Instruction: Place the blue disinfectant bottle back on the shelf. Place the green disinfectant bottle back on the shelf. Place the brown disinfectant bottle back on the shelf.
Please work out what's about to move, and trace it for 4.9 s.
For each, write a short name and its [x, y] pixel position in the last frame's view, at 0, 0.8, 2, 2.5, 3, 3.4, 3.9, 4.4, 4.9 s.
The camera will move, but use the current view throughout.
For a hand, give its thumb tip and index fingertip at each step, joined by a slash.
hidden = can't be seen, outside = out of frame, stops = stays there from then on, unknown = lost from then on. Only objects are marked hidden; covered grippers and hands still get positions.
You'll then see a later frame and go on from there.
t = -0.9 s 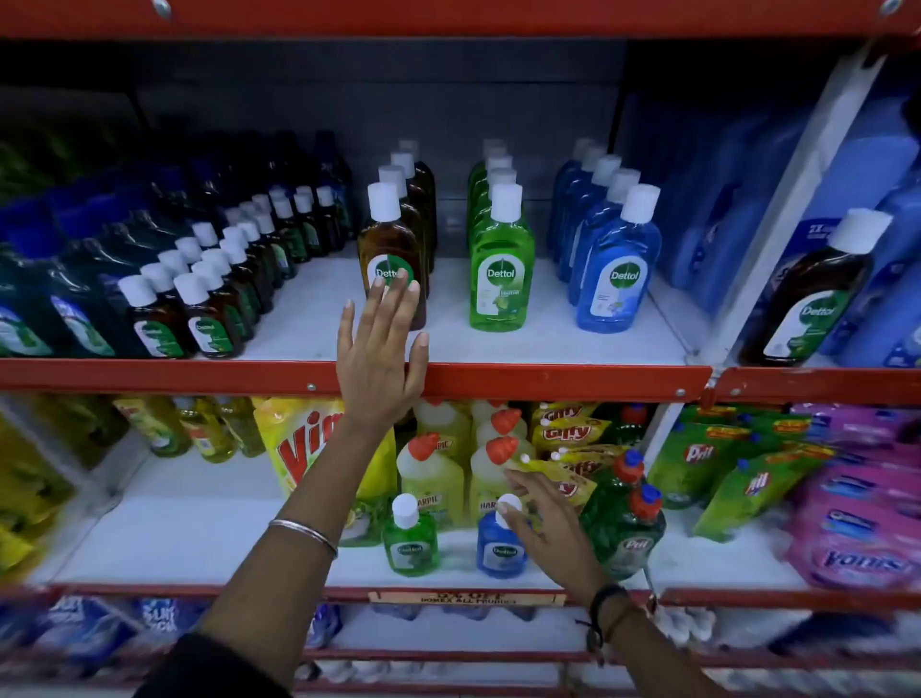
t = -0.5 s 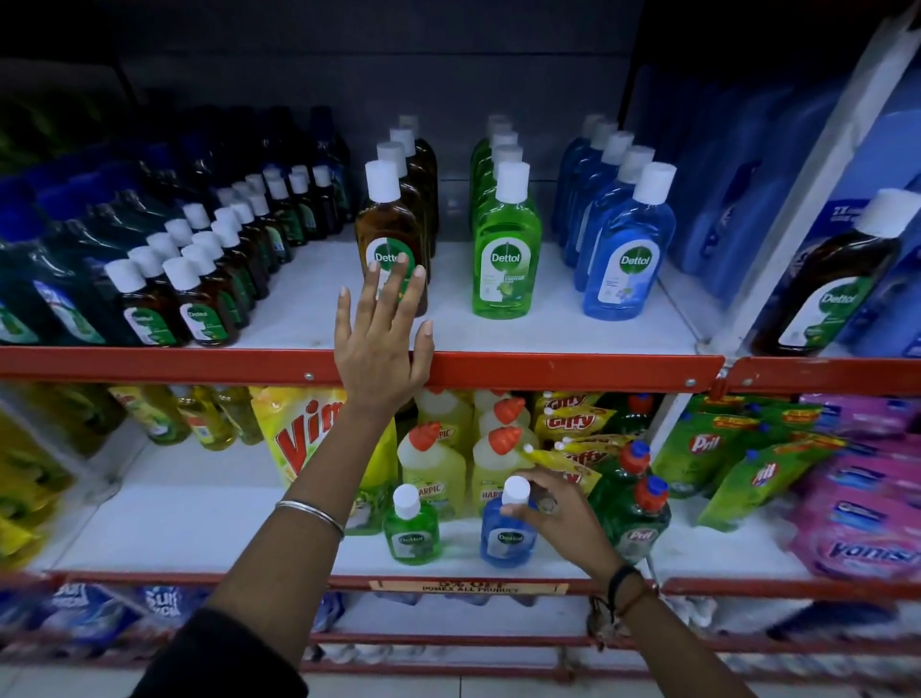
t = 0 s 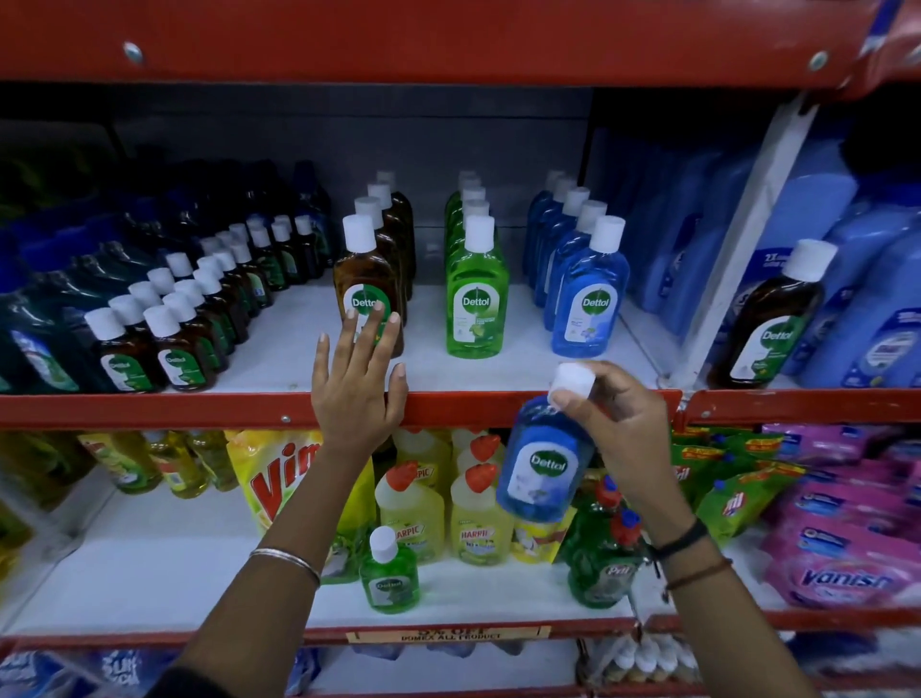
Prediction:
blue Dettol bottle: [547, 453] [593, 325] stops
green Dettol bottle: [389, 576] [389, 576] [401, 561] [466, 419] [482, 320] stops
brown Dettol bottle: [768, 325] [768, 325] [768, 325] [768, 325] [768, 325] [768, 325] [768, 325] [780, 323] [704, 326]
left hand: [396, 356]/[389, 309] [394, 356]/[387, 311] [367, 362]/[356, 315] [366, 361]/[356, 314] [364, 363]/[356, 318] stops
right hand: [560, 395]/[563, 371] [605, 256]/[612, 240] [390, 546]/[396, 516] [468, 360]/[471, 324] [479, 258]/[485, 235] [481, 270]/[495, 246] [841, 216]/[851, 205] [785, 250]/[815, 236] [705, 198]/[746, 183]

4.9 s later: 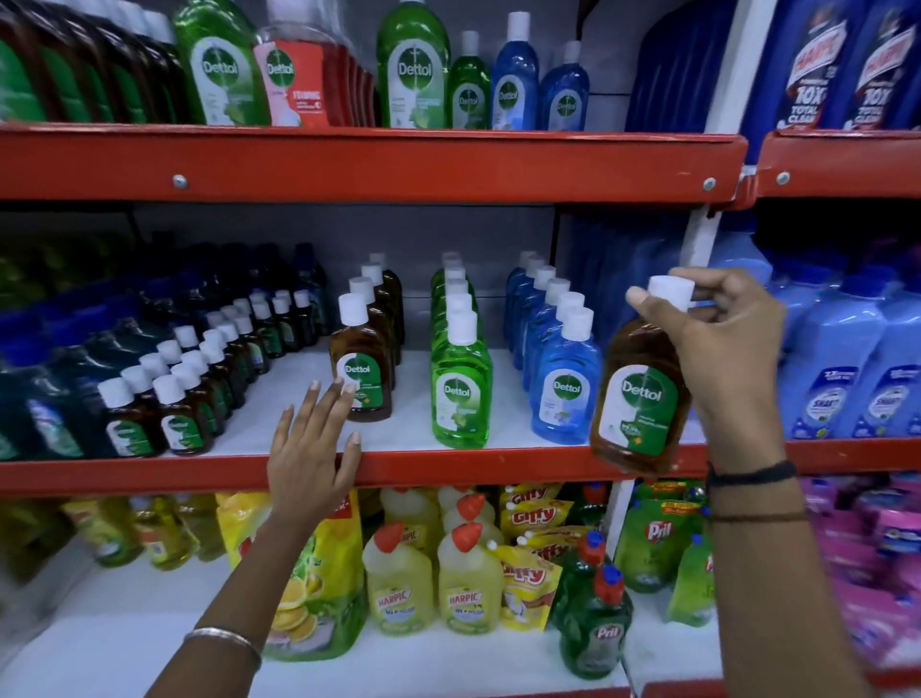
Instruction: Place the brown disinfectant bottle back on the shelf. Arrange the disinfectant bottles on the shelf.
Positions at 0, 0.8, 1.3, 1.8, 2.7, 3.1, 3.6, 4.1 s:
brown Dettol bottle: [645, 387] [342, 387] [344, 392] [348, 389] stops
left hand: [354, 431]/[347, 388] [273, 432]/[272, 390] [309, 395]/[301, 361] [301, 384]/[318, 360] [433, 381]/[434, 351] [465, 403]/[457, 367] [545, 365]/[543, 343] [551, 370]/[551, 347]
right hand: [635, 285]/[668, 272] [321, 326]/[344, 307] [379, 375]/[384, 362] [381, 368]/[379, 364] [516, 378]/[496, 356] [570, 400]/[561, 366] [633, 383]/[602, 362] [658, 371]/[609, 356]

